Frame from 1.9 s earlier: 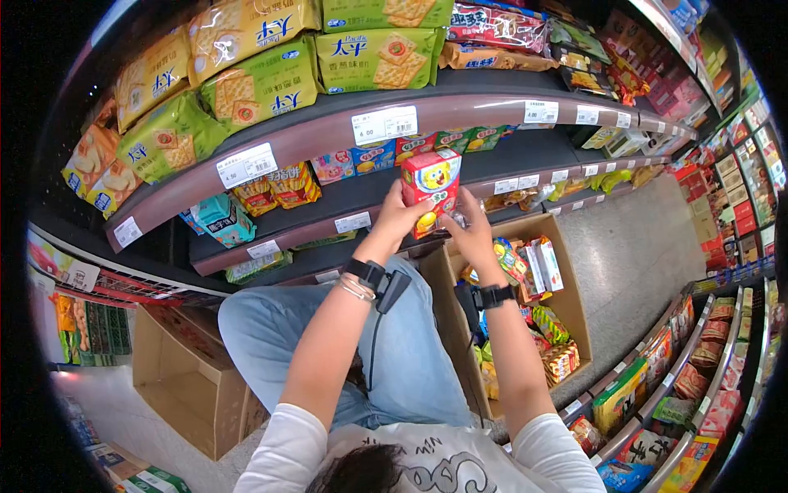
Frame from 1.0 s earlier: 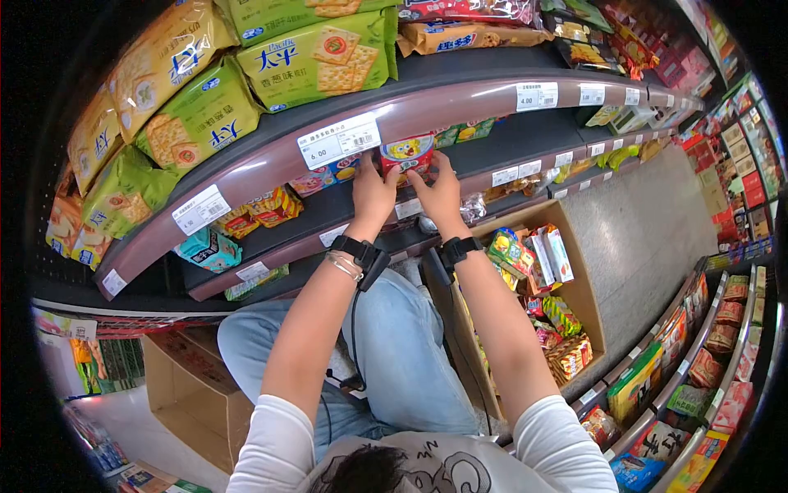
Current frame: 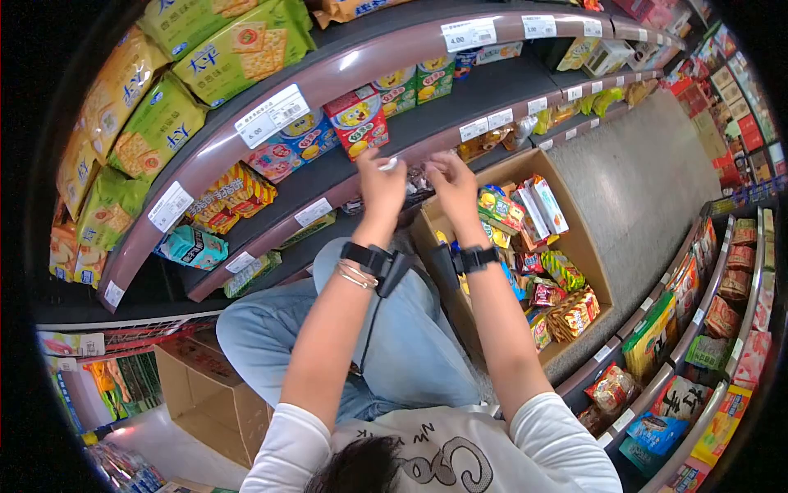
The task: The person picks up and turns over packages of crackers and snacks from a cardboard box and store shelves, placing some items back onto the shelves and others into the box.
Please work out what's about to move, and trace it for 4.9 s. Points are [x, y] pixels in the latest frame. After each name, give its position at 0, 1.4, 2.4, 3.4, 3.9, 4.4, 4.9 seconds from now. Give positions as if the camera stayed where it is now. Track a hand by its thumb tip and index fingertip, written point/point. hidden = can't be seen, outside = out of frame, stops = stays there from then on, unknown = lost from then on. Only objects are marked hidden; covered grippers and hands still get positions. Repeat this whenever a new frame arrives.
green snack box: [500, 208] [498, 201] [502, 259] [501, 247] [498, 255] [485, 246] [476, 237]
left hand: [398, 161]/[375, 149] [499, 225]/[493, 218] [484, 223]/[486, 222] [485, 225]/[489, 221] [483, 224]/[468, 211] [474, 214]/[485, 213] [459, 203]/[472, 205]
right hand: [430, 168]/[431, 157] [510, 221]/[508, 227] [532, 265]/[527, 252] [531, 247]/[548, 231] [517, 251]/[532, 229] [502, 243]/[513, 225] [493, 255]/[501, 236]

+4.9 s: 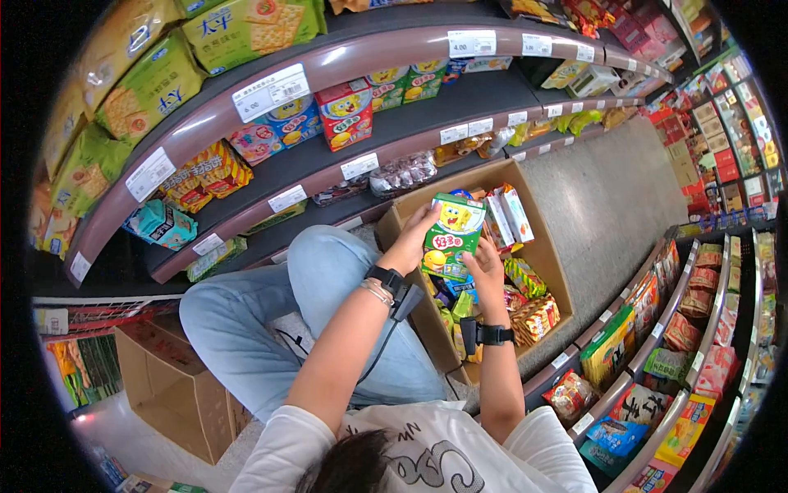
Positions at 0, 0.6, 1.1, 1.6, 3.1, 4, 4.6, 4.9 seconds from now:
green snack box: [452, 235] [422, 240] [427, 239] [451, 243] [416, 130] [401, 102] [394, 102] [391, 98]
left hand: [436, 203]/[448, 206] [400, 199]/[421, 205] [404, 199]/[424, 200] [442, 224]/[446, 208] [407, 147]/[388, 129] [405, 143]/[378, 114] [400, 145]/[376, 121] [419, 169]/[416, 160]
right hand: [464, 256]/[473, 238] [424, 266]/[436, 246] [433, 265]/[445, 245] [466, 245]/[474, 232] [428, 147]/[442, 117] [404, 118]/[426, 91] [401, 121]/[423, 94] [454, 180]/[460, 172]

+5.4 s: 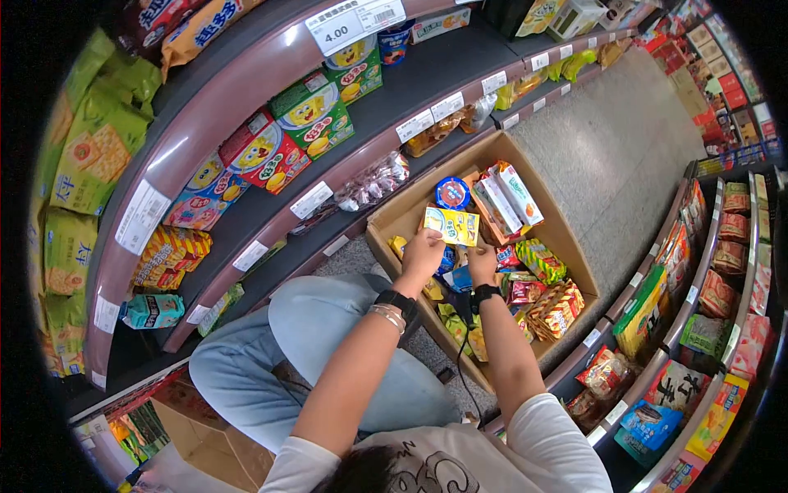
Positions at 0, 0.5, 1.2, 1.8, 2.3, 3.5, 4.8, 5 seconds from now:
yellow snack box: [451, 227] [440, 222] [456, 221] [466, 266] [456, 283] [440, 267] [432, 259] [429, 259]
left hand: [442, 242]/[438, 238] [456, 239]/[449, 233] [453, 222]/[438, 214] [452, 243]/[458, 224] [437, 261]/[449, 252] [428, 253]/[437, 238] [414, 253]/[425, 237] [409, 248]/[420, 233]
right hand: [469, 251]/[481, 245] [459, 237]/[466, 208] [447, 252]/[480, 228] [486, 279]/[484, 261] [478, 292]/[477, 271] [450, 286]/[476, 243] [447, 280]/[468, 237] [444, 280]/[462, 237]

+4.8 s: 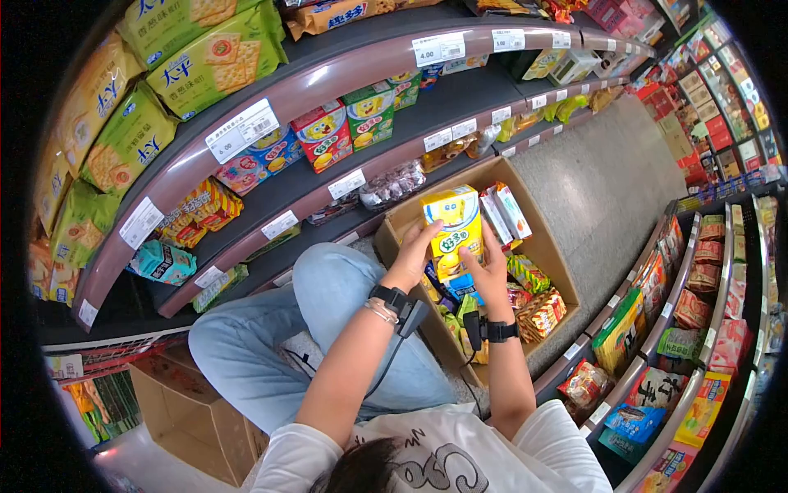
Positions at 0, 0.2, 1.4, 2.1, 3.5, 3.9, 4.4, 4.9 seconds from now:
yellow snack box: [453, 230] [451, 231] [371, 159] [269, 174] [279, 159] stops
left hand: [441, 224]/[447, 216] [437, 219]/[444, 212] [366, 170]/[342, 155] [267, 185]/[248, 173] [363, 178]/[338, 173] [439, 233]/[437, 235] [456, 243]/[449, 243] [467, 244]/[456, 244]
right hand: [462, 251]/[481, 219] [460, 252]/[475, 220] [390, 180]/[393, 146] [298, 192]/[294, 153] [441, 229]/[441, 220] [462, 269]/[464, 266] [453, 243]/[471, 228] [452, 246]/[465, 222]

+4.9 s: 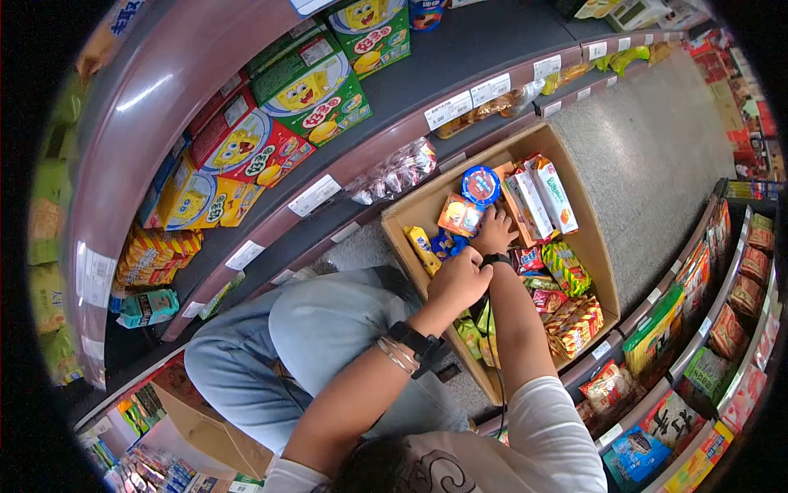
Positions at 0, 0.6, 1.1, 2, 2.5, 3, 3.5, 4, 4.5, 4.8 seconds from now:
orange and blue snack box: [461, 217] [496, 300] [457, 371] [448, 373] [452, 363] [456, 342] [436, 363] [437, 357] [436, 369] [426, 362]
left hand: [490, 268]/[475, 263] [460, 242]/[430, 225] [423, 272]/[436, 265] [424, 283]/[428, 262] [428, 285]/[436, 273] [430, 284]/[413, 246] [444, 294]/[442, 262] [436, 286]/[441, 261] [446, 322]/[446, 253] [455, 330]/[464, 283]
right hand: [476, 237]/[494, 206] [492, 305]/[528, 264] [504, 328]/[509, 308] [490, 346]/[505, 326] [503, 333]/[510, 306] [492, 329]/[516, 290] [462, 335]/[472, 299] [470, 327]/[479, 301] [457, 335]/[463, 311] [448, 337]/[458, 306]

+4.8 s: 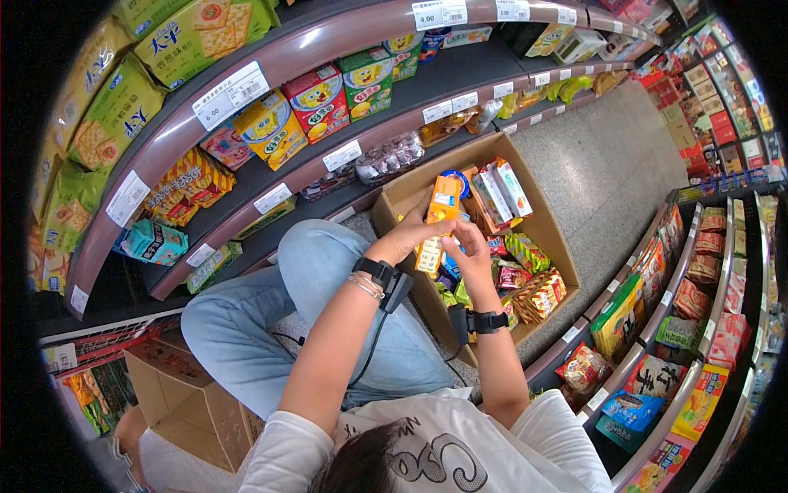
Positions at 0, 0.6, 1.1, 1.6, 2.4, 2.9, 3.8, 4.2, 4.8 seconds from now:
orange and blue snack box: [438, 223] [443, 219] [435, 141] [434, 72] [413, 79] [409, 78] [412, 69] stops
left hand: [453, 219]/[453, 202] [432, 195]/[440, 186] [417, 168]/[409, 147] [415, 163]/[413, 148] [425, 162]/[426, 150] [423, 162]/[422, 150] [288, 130]/[246, 138] [285, 130]/[244, 137] [311, 138]/[286, 152]
right hand: [445, 241]/[450, 220] [454, 235]/[464, 211] [448, 165]/[453, 135] [448, 90]/[453, 66] [429, 76]/[429, 64] [422, 77]/[431, 58] [411, 124]/[422, 106] [409, 124]/[420, 106] [365, 114]/[358, 98]

